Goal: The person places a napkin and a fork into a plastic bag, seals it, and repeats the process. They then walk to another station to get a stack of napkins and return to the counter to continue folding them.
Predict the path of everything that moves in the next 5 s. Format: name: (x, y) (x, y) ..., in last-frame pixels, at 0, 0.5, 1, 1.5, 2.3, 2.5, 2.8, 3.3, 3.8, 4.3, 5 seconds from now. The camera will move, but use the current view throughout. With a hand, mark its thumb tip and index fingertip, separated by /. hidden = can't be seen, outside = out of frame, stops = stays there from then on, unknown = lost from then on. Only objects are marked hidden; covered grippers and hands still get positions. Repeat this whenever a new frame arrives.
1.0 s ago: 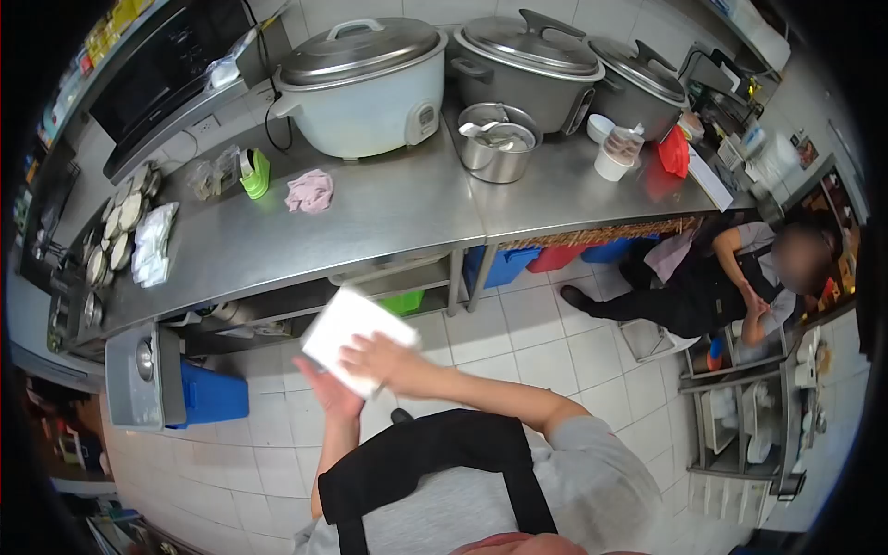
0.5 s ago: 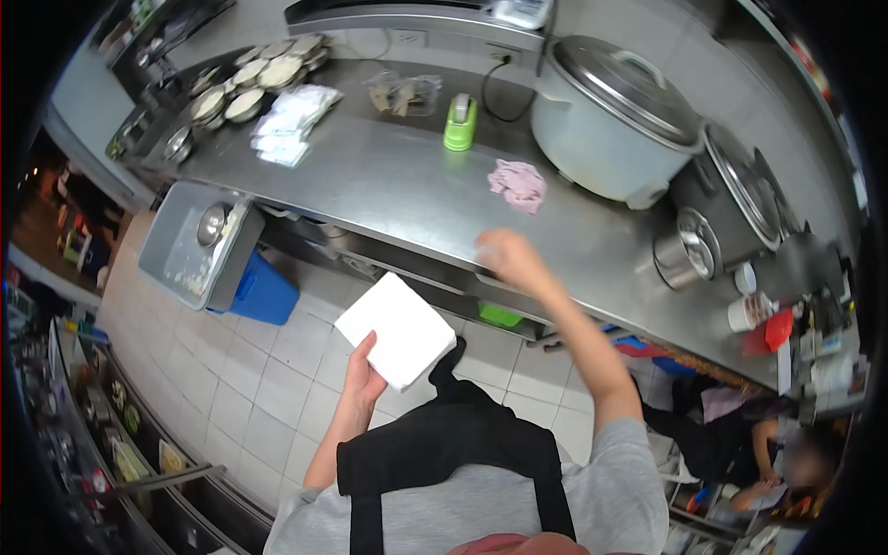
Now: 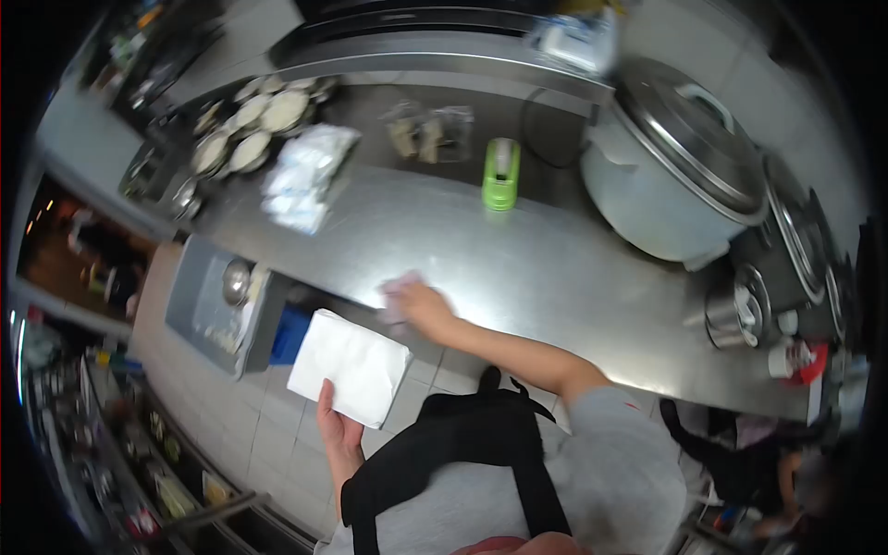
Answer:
stack of white napkins: (348, 368) (418, 266) (542, 282) (536, 288) (562, 338) (565, 325) (592, 296) (583, 302) (544, 311) (579, 299) (580, 302)
pink cloth: (401, 298) (689, 331) (707, 387) (684, 314) stops
left hand: (325, 378)/(336, 361) (397, 256)/(412, 252) (539, 263)/(556, 269) (528, 269)/(543, 273) (557, 313)/(566, 325) (557, 292)/(572, 309) (569, 260)/(587, 279) (555, 285)/(565, 296) (529, 262)/(557, 291) (548, 287)/(557, 270) (527, 309)/(536, 289)
right hand: (404, 307)/(395, 296) (686, 340)/(687, 335) (711, 398)/(726, 391) (542, 444)/(533, 444) (542, 380)/(570, 366) (520, 375)/(549, 350) (557, 335)/(575, 317) (560, 322)/(574, 313) (591, 336)/(585, 317) (558, 330)/(567, 318) (556, 329)/(562, 327)

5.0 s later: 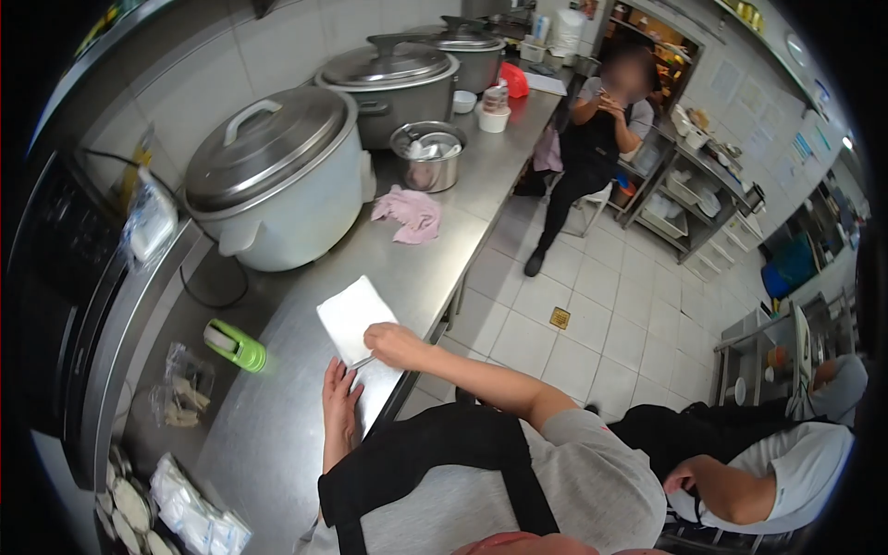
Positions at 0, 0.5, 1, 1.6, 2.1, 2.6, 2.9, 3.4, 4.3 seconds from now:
clear pack of small plastic bags: (150, 225) (150, 225) (150, 225) (150, 225) (150, 225) (146, 233) (142, 239) (140, 197) (161, 217)
left hand: (349, 371)/(336, 356) (341, 396)/(332, 378) (289, 454)/(282, 438) (284, 434)/(282, 423) (215, 384)/(201, 363) (203, 412)/(193, 386) (167, 334)/(160, 312) (144, 221)/(136, 203) (137, 222)/(134, 214)
right hand: (376, 348)/(375, 342) (374, 343)/(369, 335) (232, 283)/(240, 274) (391, 203)/(393, 200) (267, 177)/(268, 172) (143, 226)/(145, 223) (149, 224)/(145, 218) (145, 213)/(145, 205) (160, 153)/(163, 149)

